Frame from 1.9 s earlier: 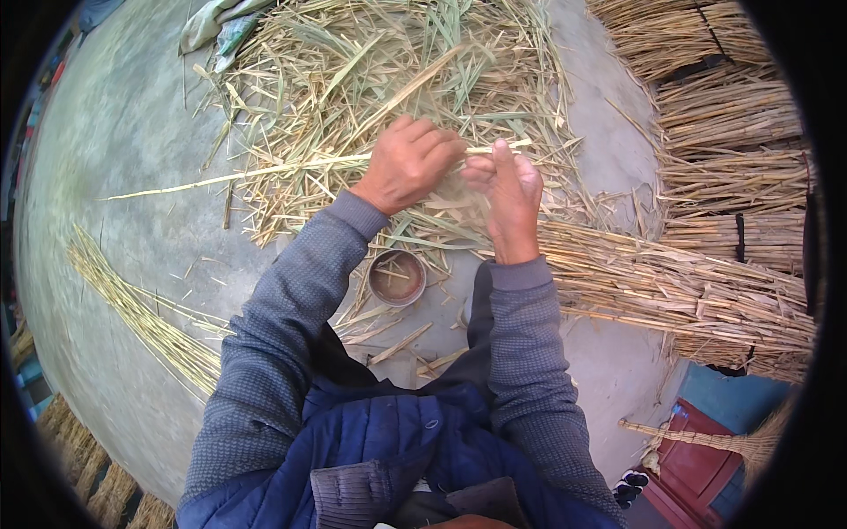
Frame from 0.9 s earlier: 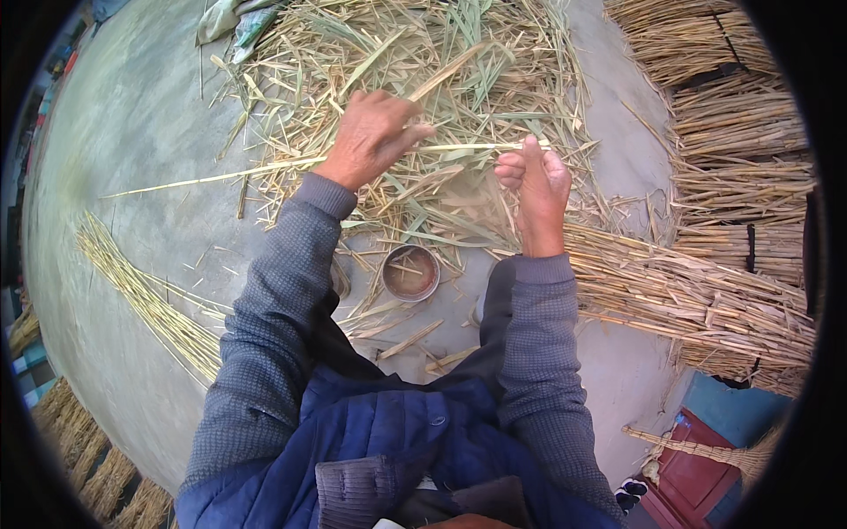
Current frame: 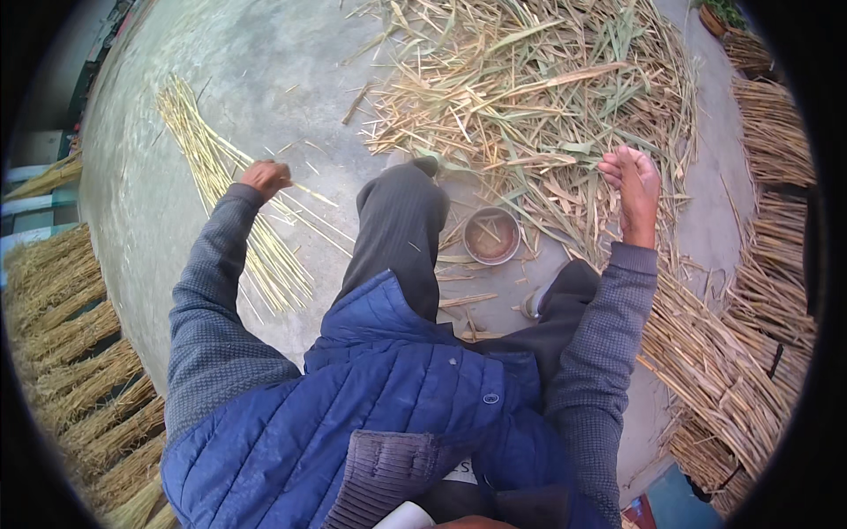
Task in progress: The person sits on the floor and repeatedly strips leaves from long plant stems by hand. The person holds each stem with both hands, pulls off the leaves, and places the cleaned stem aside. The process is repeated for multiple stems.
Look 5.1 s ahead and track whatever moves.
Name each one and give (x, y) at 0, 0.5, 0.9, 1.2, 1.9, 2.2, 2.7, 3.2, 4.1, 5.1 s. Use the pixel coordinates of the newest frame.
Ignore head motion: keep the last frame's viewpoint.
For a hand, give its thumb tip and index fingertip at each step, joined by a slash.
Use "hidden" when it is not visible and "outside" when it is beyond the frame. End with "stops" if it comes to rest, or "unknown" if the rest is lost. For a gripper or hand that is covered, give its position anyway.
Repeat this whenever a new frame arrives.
long plant stem: hidden hidden hidden hidden (722, 314) (753, 283) (693, 189) (673, 163) (642, 146) (666, 160)
left hand: (286, 186)/(281, 181) (353, 139)/(354, 129) (485, 227)/(486, 222) (474, 246)/(474, 243) (522, 133)/(537, 118) (517, 129)/(515, 127) (576, 141)/(579, 120) (571, 116)/(569, 109) (451, 59)/(442, 42) (546, 108)/(537, 99)
right hand: (623, 147)/(616, 152) (663, 174)/(658, 174) (746, 296)/(744, 291) (727, 315)/(726, 316) (700, 283)/(696, 285) (735, 256)/(730, 259) (672, 160)/(663, 162) (652, 131)/(640, 144) (676, 147)/(664, 158) (645, 133)/(630, 137)

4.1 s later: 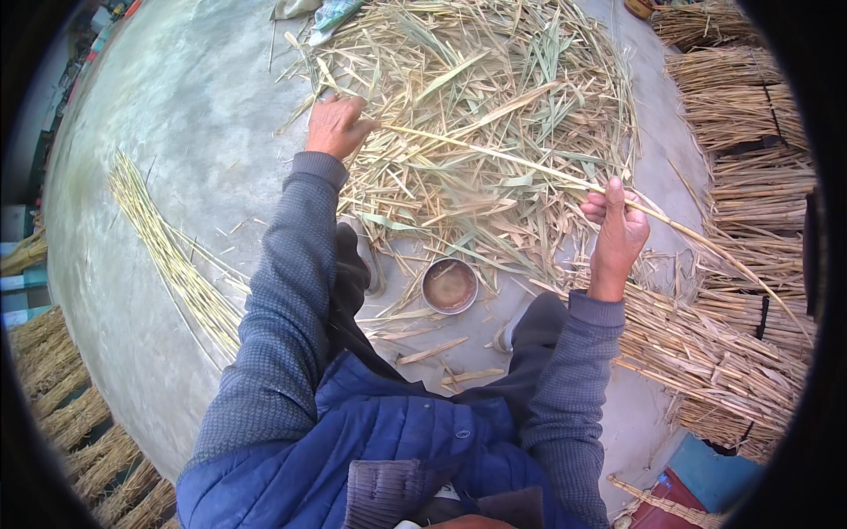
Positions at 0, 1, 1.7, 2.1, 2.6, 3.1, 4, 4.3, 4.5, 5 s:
long plant stem: (582, 184) (609, 190) (593, 185) (579, 186) (571, 169) (557, 151) (547, 170) (551, 172) (551, 174) (559, 165)
left hand: (378, 127)/(366, 109) (479, 164)/(469, 156) (494, 161)/(490, 161) (444, 133)/(425, 133) (475, 160)/(467, 148) (509, 154)/(495, 150) (507, 173)/(501, 157) (471, 130)/(465, 131) (437, 107)/(426, 97) (474, 156)/(468, 144)
right hand: (617, 179)/(607, 189) (583, 171)/(569, 175) (603, 179)/(592, 175) (605, 180)/(593, 180) (614, 166)/(604, 170) (574, 168)/(577, 150) (576, 169)/(571, 168) (586, 176)/(585, 171) (591, 178)/(589, 175) (596, 166)/(590, 167)

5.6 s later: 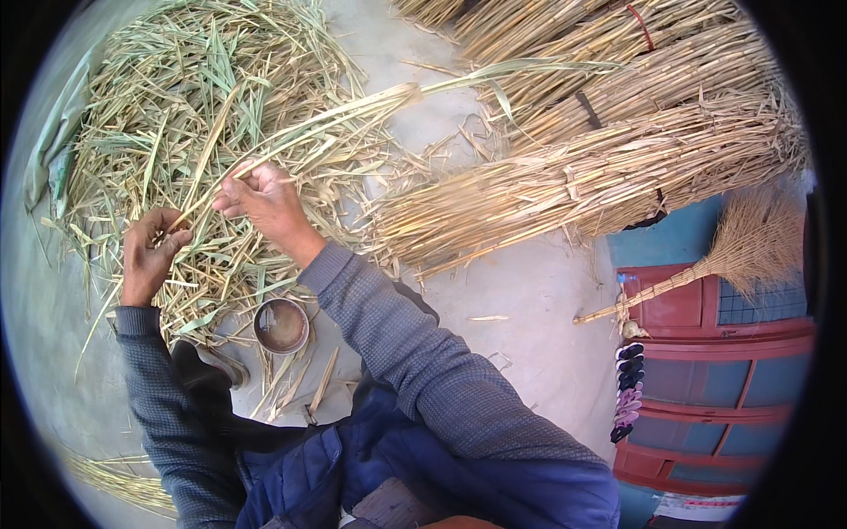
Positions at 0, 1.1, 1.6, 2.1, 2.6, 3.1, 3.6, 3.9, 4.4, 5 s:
long plant stem: (251, 159) (231, 192) (235, 181) (221, 204) (226, 204) (208, 202) (224, 199) (225, 201) (238, 191) (252, 190)
left hand: (185, 235)/(177, 224) (108, 218)/(104, 219) (173, 240)/(163, 240) (203, 229)/(195, 229) (180, 207)/(180, 208) (101, 217)/(105, 217) (95, 226)/(100, 227) (96, 228)/(100, 228) (148, 226)/(139, 221) (200, 246)/(190, 243)
right hand: (227, 179)/(226, 183) (272, 156)/(276, 159) (259, 155)/(264, 158) (238, 176)/(244, 180) (236, 181)/(236, 178) (245, 174)/(243, 176) (237, 185)/(235, 184) (235, 190)/(233, 189) (259, 174)/(256, 171) (275, 157)/(273, 156)

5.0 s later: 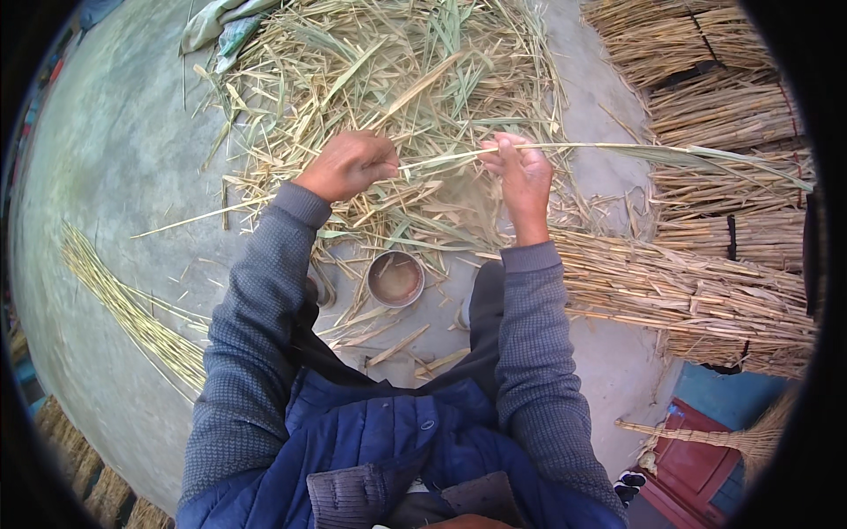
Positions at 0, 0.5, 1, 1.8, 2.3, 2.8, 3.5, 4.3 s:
long plant stem: (470, 153) (430, 156) (410, 156) (420, 155) (413, 157) (428, 158) (293, 188) (163, 373)
left hand: (394, 172)/(385, 163) (363, 165)/(358, 161) (311, 170)/(304, 165) (316, 174)/(311, 172) (302, 174)/(295, 168) (315, 180)/(309, 175) (300, 188)/(295, 184) (173, 371)/(175, 375)
right hand: (503, 138)/(497, 136) (504, 142)/(492, 141) (546, 146)/(534, 147) (510, 143)/(505, 141) (538, 151)/(534, 149) (505, 150)/(509, 145) (527, 144)/(533, 137) (510, 175)/(514, 158)

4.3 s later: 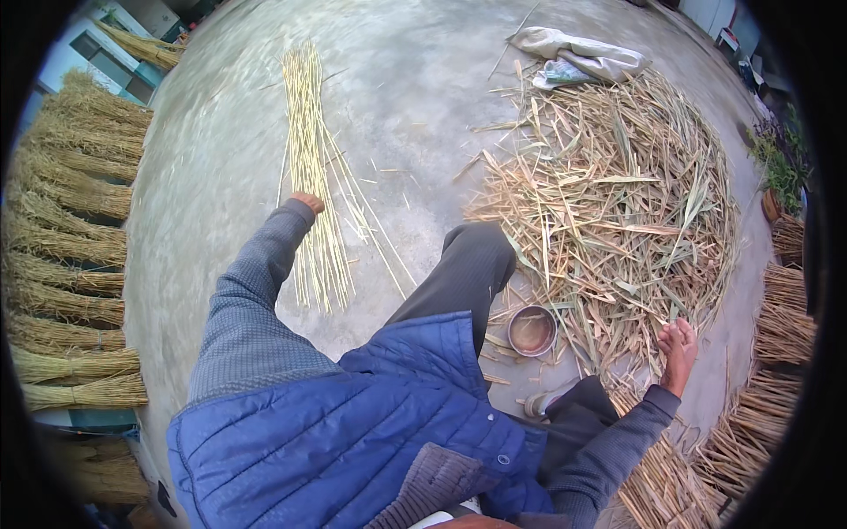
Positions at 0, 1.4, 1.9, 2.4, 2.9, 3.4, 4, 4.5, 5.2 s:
long plant stem: hidden hidden (707, 372) (710, 346) (706, 348) (706, 333) (695, 310) (692, 311) (695, 302)
right hand: (675, 322)/(679, 318) (674, 442)/(670, 445) (698, 351)/(694, 346) (697, 320)/(695, 316) (686, 311)/(681, 309) (703, 314)/(697, 311) (696, 298)/(692, 295) (700, 309)/(696, 308) (703, 301)/(701, 298)

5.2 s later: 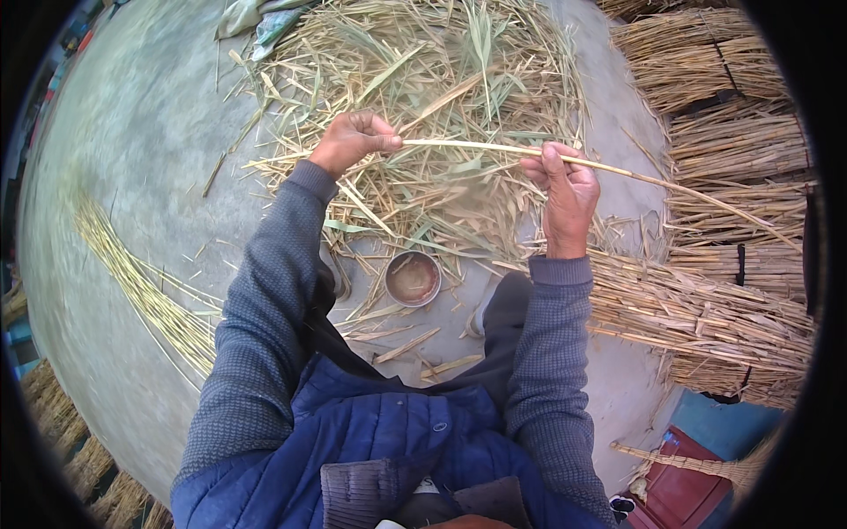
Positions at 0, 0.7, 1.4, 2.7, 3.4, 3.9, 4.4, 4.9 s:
long plant stem: (543, 153) (553, 161) (506, 156) (495, 149) (470, 147) (456, 147) (453, 152) (448, 155)
left hand: (398, 143)/(392, 137) (400, 122)/(392, 111) (452, 168)/(448, 153) (423, 155)/(420, 152) (442, 144)/(434, 131) (438, 156)/(432, 144) (445, 160)/(437, 158) (375, 90)/(374, 93)
right hand: (552, 149)/(547, 144) (524, 150)/(521, 146) (516, 148)/(509, 149) (533, 148)/(534, 146) (515, 150)/(516, 145) (515, 147)/(509, 144) (517, 149)/(514, 144) (525, 155)/(521, 152)

